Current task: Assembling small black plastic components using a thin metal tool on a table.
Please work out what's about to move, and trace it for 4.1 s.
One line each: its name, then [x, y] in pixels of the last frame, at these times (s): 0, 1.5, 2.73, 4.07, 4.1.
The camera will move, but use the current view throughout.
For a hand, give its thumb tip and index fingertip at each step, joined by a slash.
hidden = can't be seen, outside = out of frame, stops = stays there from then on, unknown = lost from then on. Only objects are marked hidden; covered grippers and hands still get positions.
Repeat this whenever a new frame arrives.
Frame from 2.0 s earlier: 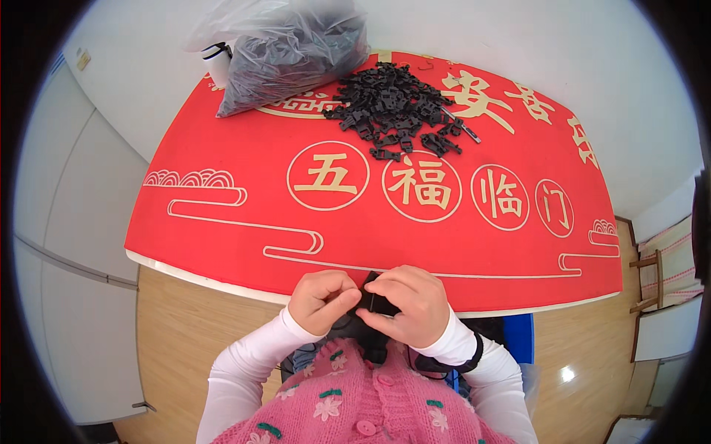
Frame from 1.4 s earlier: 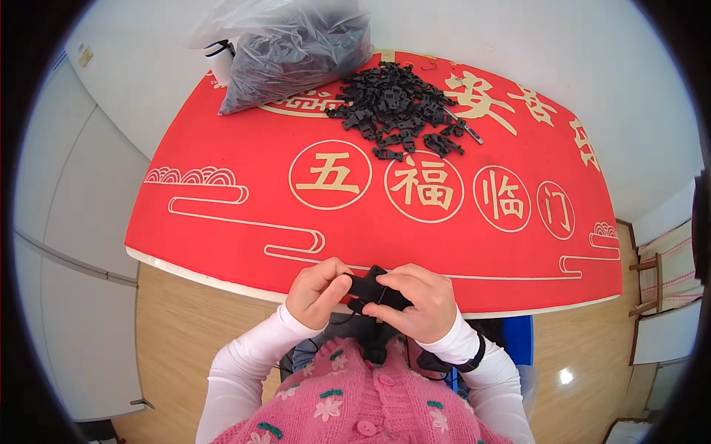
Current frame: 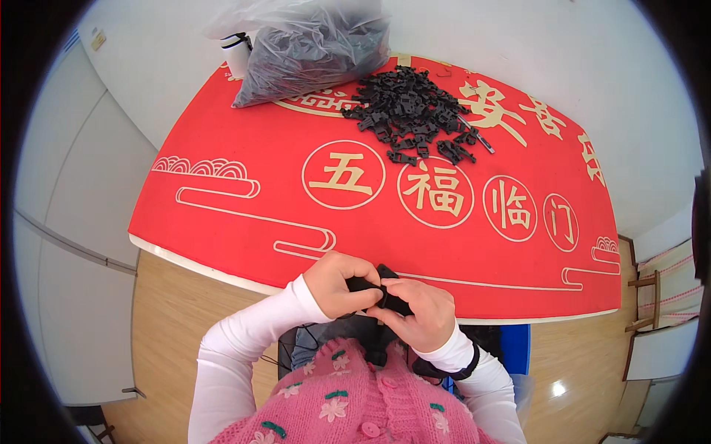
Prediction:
left hand: [375, 293]/[374, 293] [377, 293]/[381, 292] [376, 300]/[376, 298] [359, 306]/[386, 292] [360, 307]/[386, 293]
right hand: [371, 315]/[390, 289] [373, 314]/[385, 287] [376, 315]/[387, 290] [395, 301]/[406, 290] [396, 300]/[407, 289]

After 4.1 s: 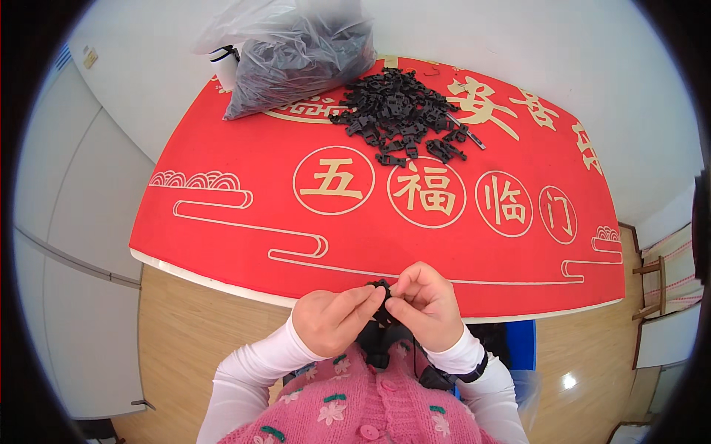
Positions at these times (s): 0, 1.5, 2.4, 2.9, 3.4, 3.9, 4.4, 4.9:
left hand: [355, 310]/[379, 295] [350, 235]/[363, 208] [393, 205]/[400, 176] [424, 257]/[437, 243] [341, 97]/[346, 95] [313, 57]/[311, 54] [329, 38]/[326, 33] [328, 65]/[326, 59]
right hand: [389, 302]/[399, 290] [348, 297]/[346, 289] [283, 329]/[282, 306] [324, 231]/[323, 208] [298, 244]/[302, 231] [296, 194]/[293, 205] [295, 178]/[284, 191] [374, 152]/[372, 157]

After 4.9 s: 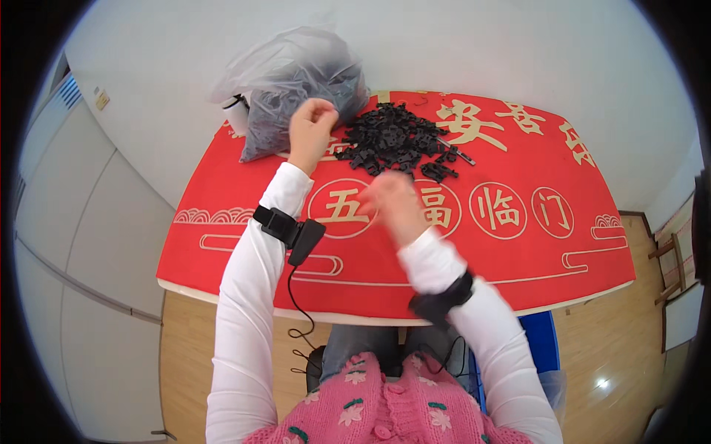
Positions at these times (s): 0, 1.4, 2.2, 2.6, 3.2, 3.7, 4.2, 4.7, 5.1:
left hand: [331, 107]/[329, 102] [538, 298]/[537, 279] [472, 207]/[480, 210] [478, 253]/[489, 251] [469, 300]/[484, 283] [436, 225]/[450, 206] [318, 91]/[317, 85] [424, 165]/[423, 161] [459, 211]/[452, 203]
right hand: [377, 179]/[376, 184] [492, 129]/[496, 131] [475, 100]/[474, 97] [406, 222]/[410, 208] [369, 234]/[373, 225] [457, 181]/[454, 182] [320, 238]/[312, 233] [334, 275]/[321, 257] [335, 275]/[326, 257]

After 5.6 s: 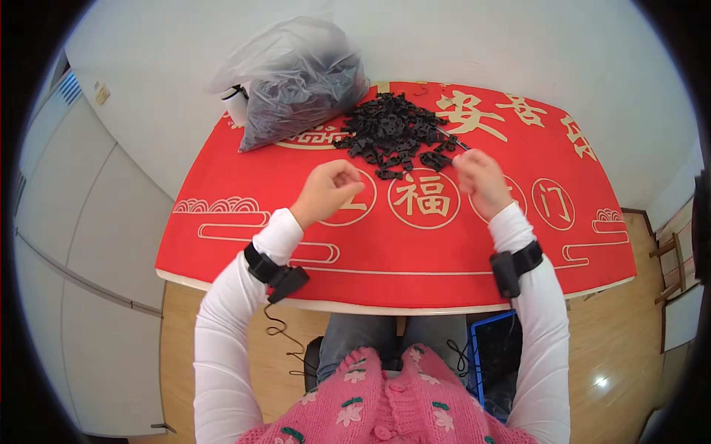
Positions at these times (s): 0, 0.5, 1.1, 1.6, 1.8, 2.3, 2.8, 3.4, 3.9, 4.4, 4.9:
thin metal tool: [457, 141] [457, 141] [457, 141] [457, 141] [439, 132] [459, 114] [415, 91] hidden hidden hidden [455, 173]
pile of black plastic components: [393, 132] [393, 132] [393, 132] [393, 132] [393, 132] [393, 132] [397, 138] [396, 147] [402, 144] stops
left hand: [364, 187]/[360, 182] [366, 183]/[363, 182] [363, 191]/[359, 184] [383, 144]/[381, 131] [389, 145]/[383, 132] [372, 121]/[365, 112] [382, 114]/[375, 104] [367, 121]/[368, 114] [485, 233]/[497, 210] [488, 240]/[489, 231] [365, 162]/[365, 158]
right hand: [453, 163]/[458, 165] [441, 171]/[449, 176] [451, 169]/[454, 167] [470, 143]/[471, 141] [447, 138]/[452, 137] [457, 128]/[463, 130] [418, 101]/[421, 105] [399, 113]/[402, 112] [385, 241]/[388, 232] [378, 222]/[378, 214] [449, 178]/[442, 176]

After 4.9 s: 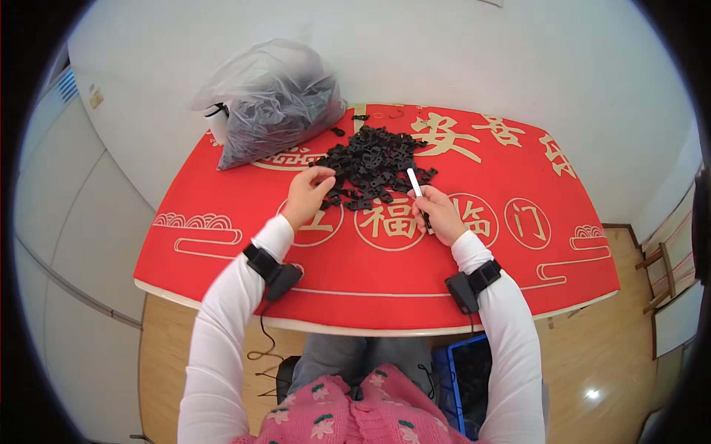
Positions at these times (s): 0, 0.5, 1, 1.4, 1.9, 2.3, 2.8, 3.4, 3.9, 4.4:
thin metal tool: [418, 193] [446, 178] [409, 203] [400, 213] [402, 208] [424, 213] [419, 200] [405, 208] [400, 202] [379, 203]
small black plastic component: hidden [323, 202] [323, 202] [337, 224] [329, 220] [330, 246] [337, 234] [352, 221] [355, 213] [365, 206]
left hand: [332, 183]/[333, 179] [317, 180]/[316, 177] [324, 197]/[320, 189] [341, 230]/[338, 216] [340, 227]/[340, 213] [341, 247]/[341, 230] [346, 239]/[346, 220] [353, 229]/[355, 215] [359, 223]/[361, 209] [364, 212]/[365, 204]
right hand: [416, 199]/[409, 197] [441, 184]/[436, 181] [423, 208]/[418, 207] [408, 223]/[404, 218] [399, 220]/[400, 211] [417, 237]/[414, 232] [420, 226]/[415, 224] [420, 215]/[411, 217] [412, 212]/[403, 212] [389, 211]/[377, 213]

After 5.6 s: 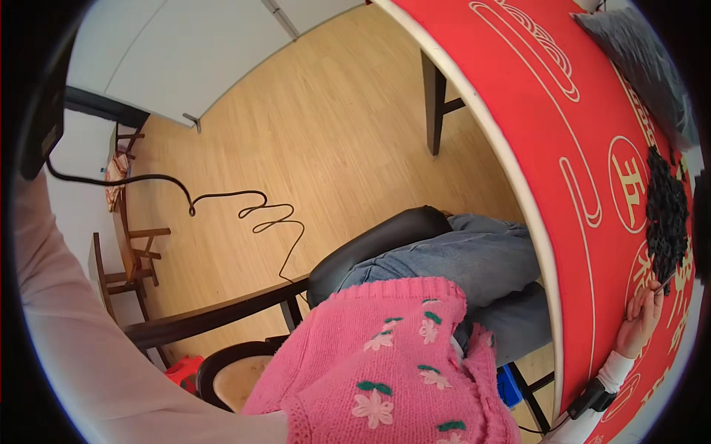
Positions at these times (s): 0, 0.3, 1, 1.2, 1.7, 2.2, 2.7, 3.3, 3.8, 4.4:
thin metal tool: [660, 289] [658, 312] [642, 387] [651, 315] [655, 280] [649, 260] [640, 280] [643, 270] [645, 271] [648, 265]
small black plastic component: hidden hidden [635, 248] [639, 233] [633, 243] [630, 226] [642, 243] [646, 237] [648, 245] [647, 244]
right hand: [651, 292]/[650, 278] [645, 282]/[648, 261] [618, 400]/[629, 380] [630, 334]/[642, 310] [637, 291]/[642, 277] [630, 272]/[638, 249] [635, 295]/[636, 272] [627, 305]/[627, 277] [633, 302]/[627, 286] [636, 300]/[624, 296]

